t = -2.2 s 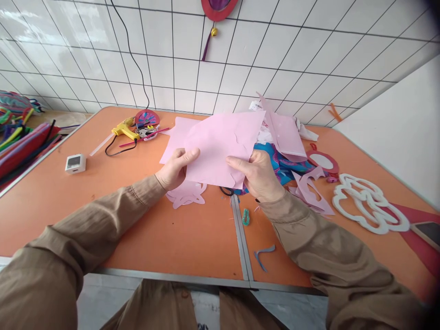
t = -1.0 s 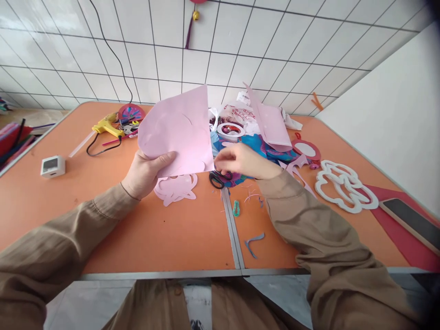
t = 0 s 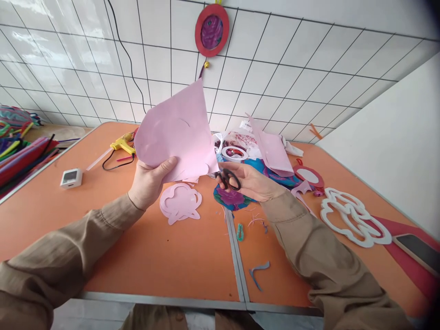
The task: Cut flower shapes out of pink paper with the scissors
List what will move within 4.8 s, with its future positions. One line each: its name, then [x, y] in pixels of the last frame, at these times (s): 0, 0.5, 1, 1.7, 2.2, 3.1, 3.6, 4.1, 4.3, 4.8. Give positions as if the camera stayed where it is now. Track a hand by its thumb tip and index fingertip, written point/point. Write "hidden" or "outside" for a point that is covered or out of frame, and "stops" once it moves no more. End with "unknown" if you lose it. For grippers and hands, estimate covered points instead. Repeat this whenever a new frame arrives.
pink paper sheet with traced flower outline: [177, 134] [194, 133] [197, 134] [182, 122] [163, 104] [182, 120] [187, 126] stops
black-handled scissors: [226, 178] [249, 170] [250, 167] [242, 187] [245, 184] [233, 180] stops
left hand: [178, 157]/[173, 139] [191, 160]/[188, 152] [195, 162]/[191, 146] [185, 149]/[179, 132] [174, 139]/[166, 131] [186, 151]/[180, 136] [189, 154]/[181, 131] stops
right hand: [227, 181]/[216, 166] [223, 178]/[229, 161] [223, 176]/[231, 162] [250, 209]/[227, 190] [258, 203]/[239, 196] [242, 185]/[223, 190] [239, 191]/[223, 187] [237, 192]/[224, 187] [236, 193]/[225, 188] [233, 192]/[223, 188]

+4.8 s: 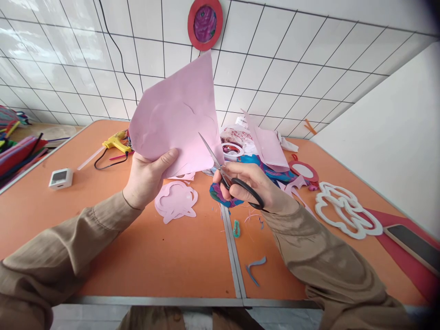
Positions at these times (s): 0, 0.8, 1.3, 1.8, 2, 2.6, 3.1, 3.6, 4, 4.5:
right hand: [226, 188]/[217, 184] [226, 189]/[220, 186] [223, 190]/[220, 187] [221, 193]/[222, 189] [223, 192]/[223, 189] [233, 195]/[223, 190] [236, 198]/[221, 190] [231, 198]/[222, 190] [224, 197]/[223, 190] [224, 198]/[223, 190]

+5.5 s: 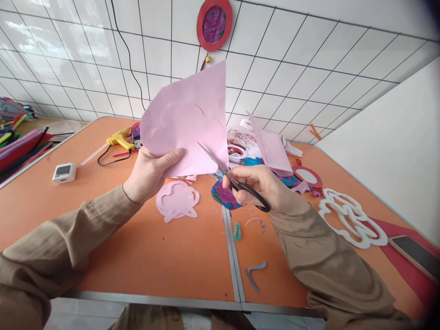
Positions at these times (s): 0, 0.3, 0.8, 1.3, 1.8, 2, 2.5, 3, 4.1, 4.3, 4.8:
pink paper sheet with traced flower outline: [188, 124] [187, 124] [186, 125] [190, 126] [187, 125] [188, 130] [185, 128] [182, 135] [182, 156] [183, 157] [187, 157]
black-handled scissors: [230, 176] [229, 176] [230, 175] [231, 178] [229, 176] [228, 176] [226, 177] [219, 178] [212, 186] [213, 188] [214, 192]
left hand: [184, 150]/[181, 138] [184, 151]/[180, 137] [186, 149]/[181, 131] [189, 151]/[185, 152] [189, 152]/[188, 152] [189, 152]/[190, 159] [188, 153]/[189, 158] [189, 156]/[188, 157] [195, 170]/[193, 165] [196, 172]/[196, 170] [197, 173]/[202, 181]
right hand: [229, 198]/[228, 191] [229, 196]/[227, 190] [227, 196]/[227, 190] [242, 196]/[228, 192] [235, 194]/[223, 188] [236, 194]/[221, 187] [232, 197]/[218, 185] [221, 195]/[213, 184] [197, 195]/[200, 185] [198, 197]/[200, 187] [199, 199]/[202, 193]

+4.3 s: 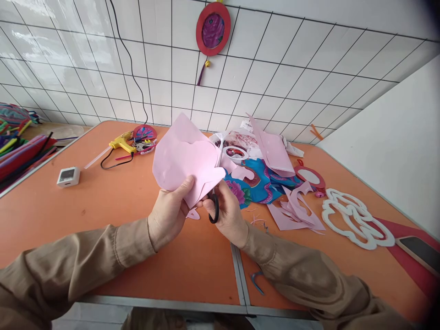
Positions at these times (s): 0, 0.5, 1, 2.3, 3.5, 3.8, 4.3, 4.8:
pink paper sheet with traced flower outline: [186, 159] [189, 160] [189, 158] [190, 141] [195, 148] stops
black-handled scissors: [215, 190] [217, 194] [217, 194] [228, 181] stops
left hand: [198, 174]/[198, 173] [199, 176]/[204, 183] [200, 175]/[203, 183] [196, 162]/[194, 163] [200, 166]/[198, 170] [201, 167]/[200, 176] stops
right hand: [201, 199]/[202, 190] [202, 201]/[205, 195] [204, 201]/[204, 195] [226, 190]/[215, 188] [228, 184]/[217, 193] [228, 184]/[218, 193] [228, 184]/[222, 191] [225, 187]/[223, 192]

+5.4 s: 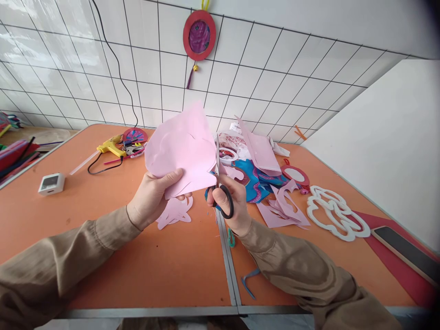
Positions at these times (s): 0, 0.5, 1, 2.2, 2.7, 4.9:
pink paper sheet with traced flower outline: [182, 152] [182, 152] [182, 149] [196, 162] [197, 166] [204, 167]
black-handled scissors: [218, 182] [217, 182] [216, 181] hidden [219, 206] [219, 206]
left hand: [191, 169]/[187, 177] [190, 168]/[187, 175] [189, 167]/[185, 173] [197, 179]/[195, 172] [196, 181]/[195, 180] unknown

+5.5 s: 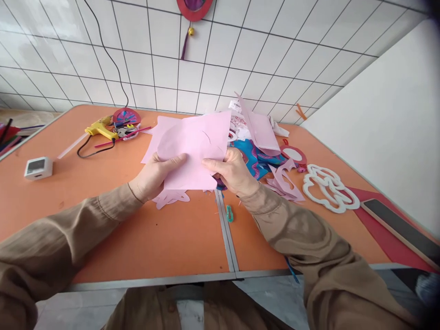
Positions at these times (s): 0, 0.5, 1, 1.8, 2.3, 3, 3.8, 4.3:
pink paper sheet with traced flower outline: [194, 150] [196, 149] [183, 126] [169, 119] [181, 107] [179, 123] stops
black-handled scissors: [220, 183] [220, 183] [215, 170] [233, 139] [239, 127] [225, 142] stops
left hand: [190, 154]/[192, 147] [192, 157]/[191, 147] [180, 138]/[175, 121] [166, 125]/[166, 113] [177, 112]/[173, 99] [178, 129]/[174, 122] [180, 131]/[177, 131] [179, 131]/[176, 128]
right hand: [200, 163]/[212, 171] [200, 159]/[212, 170] [221, 174]/[218, 171] [229, 152]/[220, 138] [249, 134]/[220, 143] [228, 149]/[214, 157] [220, 146]/[214, 157] [216, 148]/[213, 159]

